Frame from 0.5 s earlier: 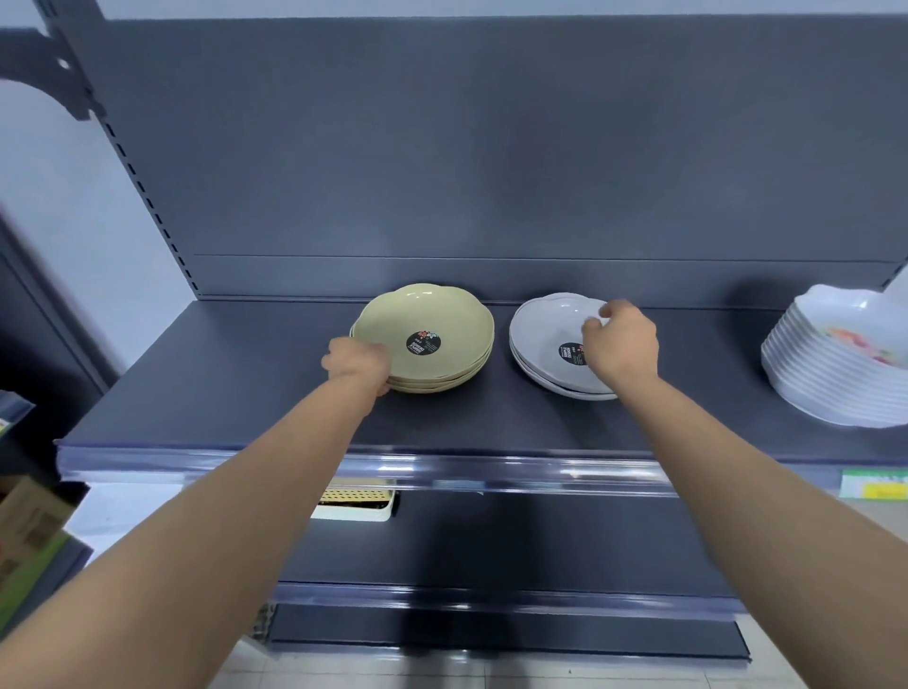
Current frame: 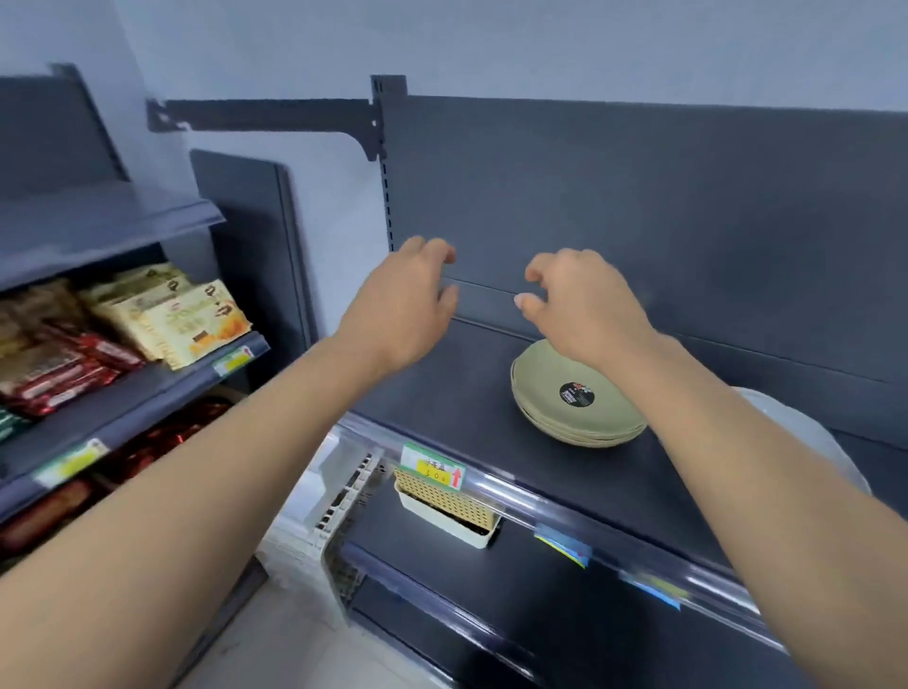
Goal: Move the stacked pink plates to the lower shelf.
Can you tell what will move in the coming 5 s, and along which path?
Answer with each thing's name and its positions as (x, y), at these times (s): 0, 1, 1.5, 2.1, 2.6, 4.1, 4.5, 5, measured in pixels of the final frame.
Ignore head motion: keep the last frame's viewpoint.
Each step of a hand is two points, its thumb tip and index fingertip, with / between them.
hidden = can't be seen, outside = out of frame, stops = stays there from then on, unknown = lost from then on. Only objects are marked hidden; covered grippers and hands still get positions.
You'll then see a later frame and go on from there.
stack of pink plates: hidden hidden hidden hidden hidden (84, 318) (280, 327) (382, 335)
left hand: (448, 276)/(448, 249) outside unknown
right hand: (521, 286)/(535, 278) outside unknown

